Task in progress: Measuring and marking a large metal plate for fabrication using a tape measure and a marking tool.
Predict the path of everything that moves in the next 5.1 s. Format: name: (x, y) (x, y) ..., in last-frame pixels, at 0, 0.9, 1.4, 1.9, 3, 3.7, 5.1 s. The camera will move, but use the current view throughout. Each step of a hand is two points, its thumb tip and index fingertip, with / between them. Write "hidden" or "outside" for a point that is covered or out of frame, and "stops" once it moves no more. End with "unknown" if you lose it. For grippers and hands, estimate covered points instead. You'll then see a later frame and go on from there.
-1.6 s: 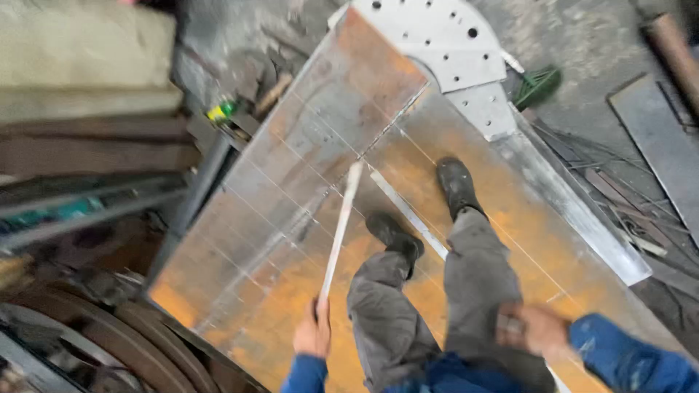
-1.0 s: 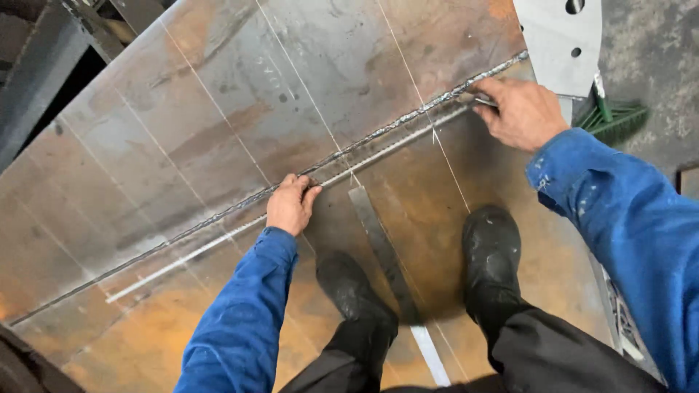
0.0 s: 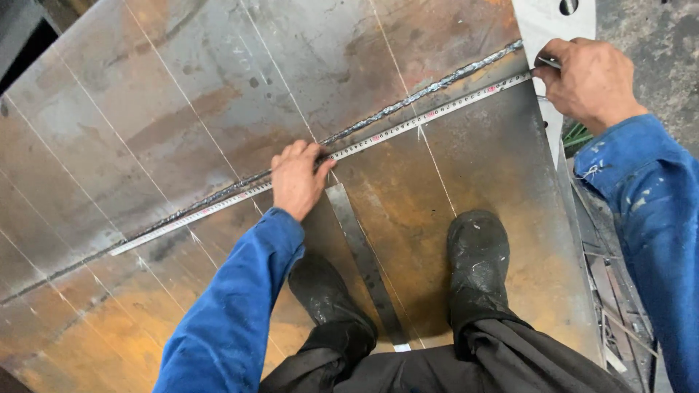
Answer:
white soapstone marking stick: (548, 62) (534, 67) (533, 64) (519, 63) (434, 123) (433, 123) (460, 113)
left hand: (333, 163)/(323, 153) (352, 149)/(347, 138) (353, 148)/(349, 139) (352, 146)/(350, 138) (351, 149)/(352, 138) stops
right hand: (538, 72)/(544, 63) (526, 76)/(531, 69) (522, 74)/(531, 64) (523, 76)/(524, 60) (433, 129)/(432, 113) (432, 129)/(431, 116) (440, 116)/(441, 114)

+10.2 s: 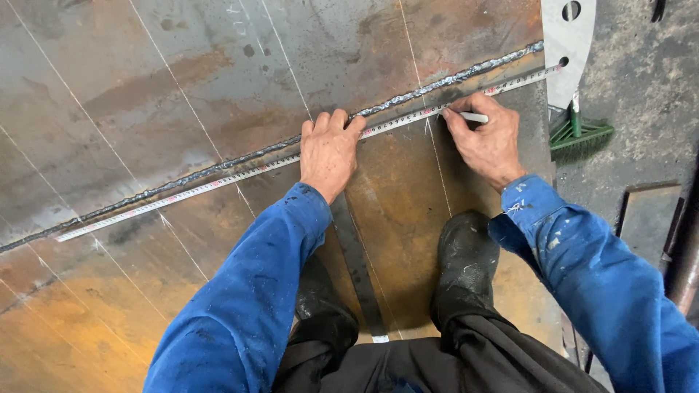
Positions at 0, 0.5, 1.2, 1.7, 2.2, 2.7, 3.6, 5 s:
white soapstone marking stick: (466, 116) (470, 113) (464, 131) (444, 142) (446, 141) (439, 138) stops
left hand: (348, 142)/(359, 126) (347, 141)/(359, 125) (349, 141)/(358, 126) (346, 147)/(359, 125) (344, 147)/(358, 126) (346, 146)/(359, 127) (345, 149)/(359, 126) (346, 157)/(359, 126)
right hand: (448, 111)/(455, 111) (452, 112)/(460, 110) (451, 130)/(460, 123) (433, 140)/(441, 134) (433, 140)/(442, 132) (427, 137)/(434, 129) (426, 135)/(434, 127) (426, 130)/(432, 124)

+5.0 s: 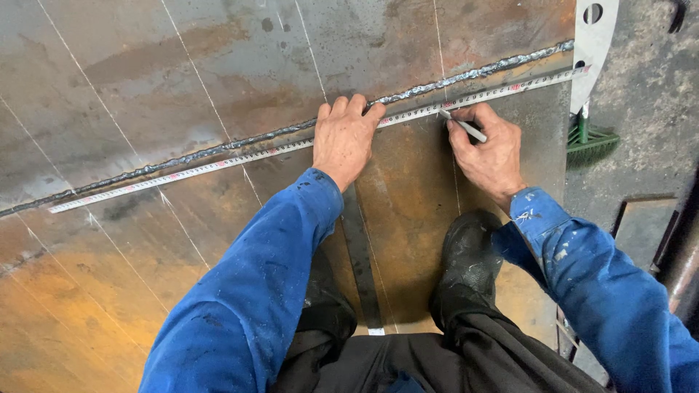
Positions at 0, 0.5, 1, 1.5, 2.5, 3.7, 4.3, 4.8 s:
white soapstone marking stick: (464, 126) (464, 126) (462, 125) (460, 126) (459, 125) (513, 118) (515, 116) (519, 114)
left hand: (362, 142)/(380, 112) (361, 133)/(379, 111) (361, 136)/(379, 111) (361, 135)/(378, 113) (363, 130)/(380, 111) (376, 123)/(382, 111) (378, 121)/(381, 112) (381, 120)/(382, 111)
right hand: (451, 121)/(458, 116) (452, 122)/(459, 116) (451, 122)/(456, 116) (448, 123)/(454, 118) (449, 122)/(454, 114) (502, 116)/(510, 108) (503, 114)/(510, 105) (508, 111)/(513, 99)

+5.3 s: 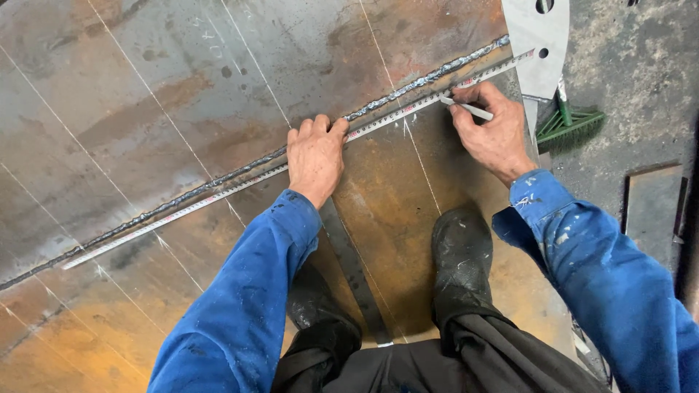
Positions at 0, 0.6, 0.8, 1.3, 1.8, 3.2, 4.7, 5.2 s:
white measuring tape strip: (306, 158) (306, 158) (307, 157) (306, 157) (305, 157) (277, 182) (299, 149) (299, 149)
white soapstone marking stick: (467, 108) (468, 108) (469, 108) (446, 122) (464, 116) (558, 93) (458, 52) (456, 50)
left hand: (341, 139)/(342, 130) (341, 139)/(345, 129) (340, 141)/(345, 127) (337, 142)/(346, 127) (333, 146)/(346, 128) (147, 200)/(124, 202) (322, 141)/(312, 135) (321, 140)/(312, 135)
right hand: (455, 108)/(459, 97) (457, 107)/(462, 98) (457, 107)/(464, 99) (436, 123)/(441, 112) (453, 114)/(460, 107) (535, 83)/(534, 79) (449, 89)/(459, 84) (447, 88)/(457, 81)

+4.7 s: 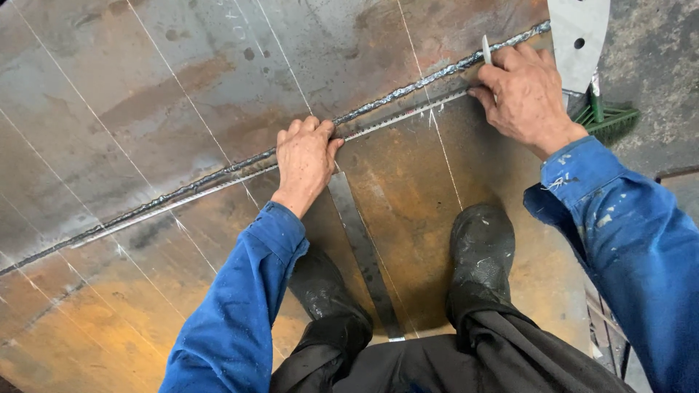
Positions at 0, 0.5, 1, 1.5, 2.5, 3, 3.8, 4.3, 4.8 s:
white measuring tape strip: (317, 151) (317, 151) (316, 153) (317, 152) (317, 152) (317, 152) (305, 159) stops
white soapstone marking stick: (487, 55) (485, 53) (485, 53) (485, 53) (486, 52) (487, 53) (431, 123) (436, 137) (437, 134)
right hand: (475, 94)/(485, 88) (473, 92)/(484, 85) (474, 92)/(483, 86) (475, 92)/(484, 86) (477, 92)/(484, 85) (478, 93)/(487, 85) (435, 151)/(416, 129) (430, 139)/(430, 126) (430, 137)/(430, 126)

